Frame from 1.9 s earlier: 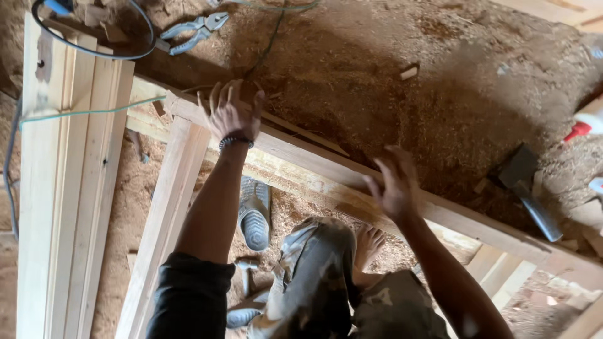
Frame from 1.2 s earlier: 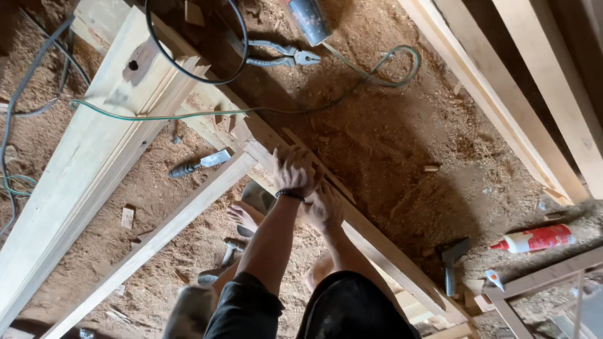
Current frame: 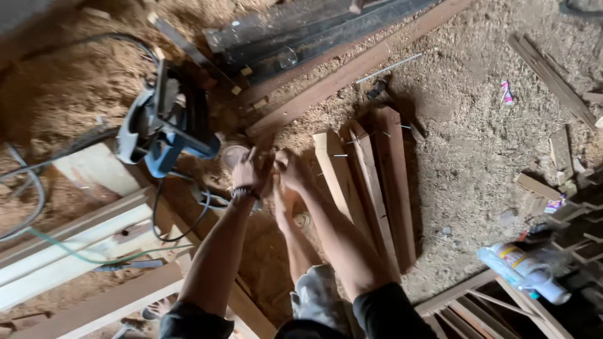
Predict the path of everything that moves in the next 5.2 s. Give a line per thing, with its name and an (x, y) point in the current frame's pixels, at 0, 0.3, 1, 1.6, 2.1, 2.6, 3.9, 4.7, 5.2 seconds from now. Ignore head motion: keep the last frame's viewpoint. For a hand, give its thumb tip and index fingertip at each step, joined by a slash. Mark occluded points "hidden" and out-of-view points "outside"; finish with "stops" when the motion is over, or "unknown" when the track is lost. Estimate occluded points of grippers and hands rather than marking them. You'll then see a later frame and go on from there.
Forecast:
pale wooden brace strip: hidden hidden outside outside outside (255, 205) outside (160, 327) (165, 301)
wooden brace strip with dark side: hidden hidden outside (385, 11) (352, 11) (337, 138) outside (211, 336) (204, 335)
left hand: (271, 166)/(263, 154) (293, 102)/(278, 75) (290, 104)/(277, 65) (290, 100)/(281, 63) (269, 63)/(266, 46) (253, 257)/(252, 254) outside outside/(163, 338) (181, 314)/(184, 300)
right hand: (272, 171)/(272, 162) (336, 98)/(337, 94) outside outside outside (348, 138)/(349, 133) outside outside/(204, 338) outside

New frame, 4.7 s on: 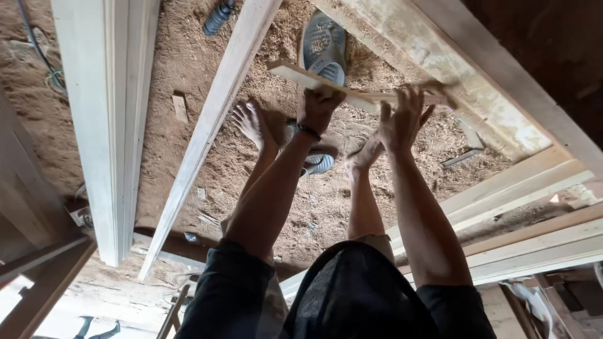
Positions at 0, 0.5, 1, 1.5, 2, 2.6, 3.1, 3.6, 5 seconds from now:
pale wooden brace strip: (322, 85) (302, 17) (268, 25) (240, 31) (314, 10) (335, 1) outside outside (320, 5)
ball-peen hammer: (292, 135) (292, 135) (292, 135) (299, 121) (309, 142) (302, 149) (317, 148) (329, 141) (252, 106)
left hand: (350, 97)/(332, 98) (330, 11)/(331, 8) unknown
right hand: (388, 107)/(394, 96) (368, 118)/(376, 116) (310, 142)/(314, 141) (365, 151)/(385, 124) (309, 142)/(316, 140) (323, 118)/(322, 120) (318, 127)/(321, 123) (330, 132)/(325, 131) (247, 101)/(253, 97)

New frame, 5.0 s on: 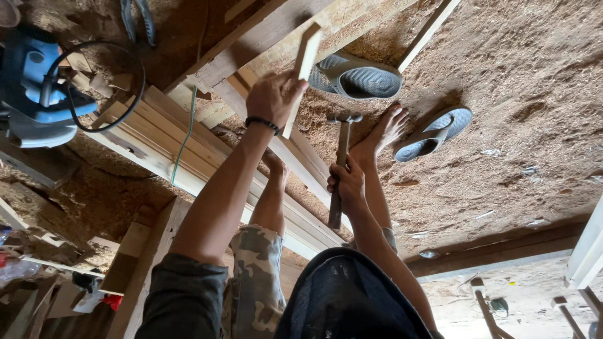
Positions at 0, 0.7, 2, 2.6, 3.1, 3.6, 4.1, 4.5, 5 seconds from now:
pale wooden brace strip: (301, 80) (303, 69) (294, 73) (292, 73) (294, 70) (287, 73) (288, 66) stops
ball-peen hammer: (340, 168) (342, 165) (330, 165) (324, 164) (330, 148) (307, 125) (336, 149) (286, 130) (324, 141)
left hand: (309, 87)/(300, 78) (310, 99)/(304, 88) (301, 92)/(292, 53) (307, 70)/(303, 71) (298, 63)/(304, 75) (290, 73)/(291, 87) (289, 76)/(289, 91) (286, 73)/(288, 89) (284, 74)/(287, 91)
right hand: (333, 171)/(335, 162) (335, 167)/(340, 157) (321, 166)/(327, 168) (315, 167)/(320, 163) (327, 154)/(326, 145) (318, 133)/(325, 120) (385, 116)/(385, 112) (393, 113)/(402, 113) (388, 112)/(396, 112)

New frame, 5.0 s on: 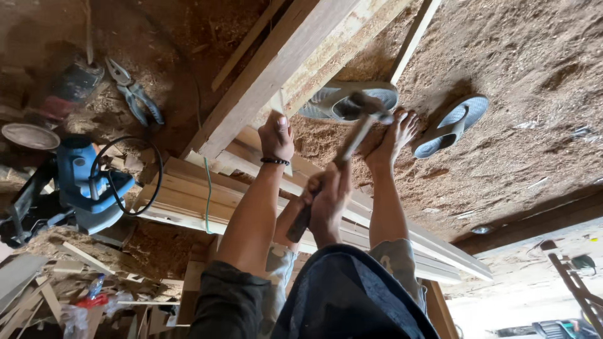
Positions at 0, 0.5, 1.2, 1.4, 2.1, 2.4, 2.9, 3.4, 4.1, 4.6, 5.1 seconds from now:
pale wooden brace strip: (280, 115) (275, 120) (281, 116) (286, 117) (280, 121) (289, 127) stops
wooden brace strip with dark side: (415, 40) (415, 40) (415, 40) (415, 40) (415, 40) (415, 40) (415, 40) (447, 42) outside outside outside
ball-peen hammer: (337, 165) (336, 159) (356, 168) (365, 149) (368, 145) (391, 149) (444, 142) (512, 115) outside outside outside
left hand: (280, 123)/(288, 133) (275, 121)/(283, 131) (283, 115)/(290, 126) (286, 113)/(294, 122) (296, 142)/(274, 126) (329, 175)/(330, 162) (424, 41)/(407, 21) (478, 36)/(457, 25) outside outside outside
right hand: (396, 122)/(407, 116) (350, 152)/(357, 138) (349, 176)/(358, 159) (360, 152)/(361, 145) (363, 150)/(366, 147) (382, 152)/(385, 155) (433, 146)/(435, 145) (495, 119)/(495, 121) outside outside outside

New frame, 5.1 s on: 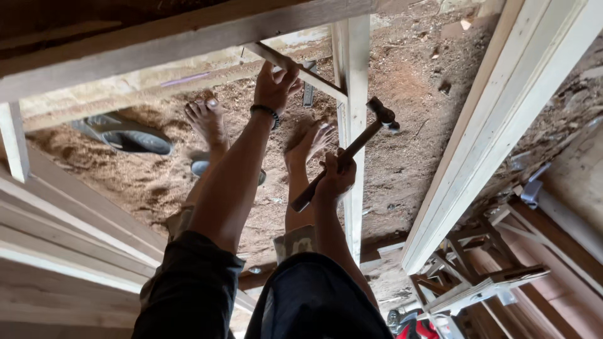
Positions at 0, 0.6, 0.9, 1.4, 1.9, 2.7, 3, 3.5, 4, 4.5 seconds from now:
wooden brace strip with dark side: (300, 72) (300, 56) (311, 55) (310, 28) (288, 17) (303, 18) (298, 24) (298, 67) (294, 64) (295, 60)
ball-peen hammer: (343, 158) (380, 112) (338, 84) (275, 44) (255, 19) (174, 38) (171, 49) (178, 60) (182, 58) (156, 18)
left hand: (302, 67)/(288, 58) (305, 53)/(294, 42) (321, 47)/(304, 37) (326, 27)/(311, 20) (301, 7)/outside outside outside (286, 33)/(297, 28) (281, 23)/(297, 20) (288, 19)/(300, 16)
right hand: (331, 157)/(340, 155) (375, 128)/(382, 117) (347, 100)/(356, 87) (284, 49)/(286, 36) (282, 23)/(256, 7) (197, 76)/(207, 66) (191, 81)/(201, 78) (193, 89)/(191, 87) (199, 87)/(205, 83) (186, 63)/(200, 53)

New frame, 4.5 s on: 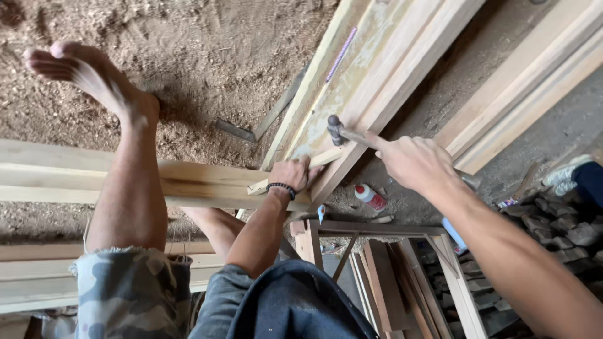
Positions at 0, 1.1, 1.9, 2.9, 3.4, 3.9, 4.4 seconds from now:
wooden brace strip with dark side: (297, 169) (299, 150) (299, 167) stops
ball-peen hammer: (400, 155) (316, 132) (220, 112) (239, 75) stops
metal try square: (271, 115) (271, 115) (120, 19) (279, 151) (284, 154) (280, 108) (252, 127)
left hand: (319, 174)/(307, 170) (301, 161)/(291, 160) (112, 99)/(111, 75) (254, 172)/(259, 167) (266, 175)/(269, 172) (252, 166)/(255, 159) (233, 153)/(237, 147)
right hand: (384, 160)/(367, 149) (318, 160)/(320, 136) (206, 135)/(228, 119) (272, 201)/(270, 208) (270, 198)/(268, 209) (260, 182)/(260, 202) (258, 174)/(261, 203)

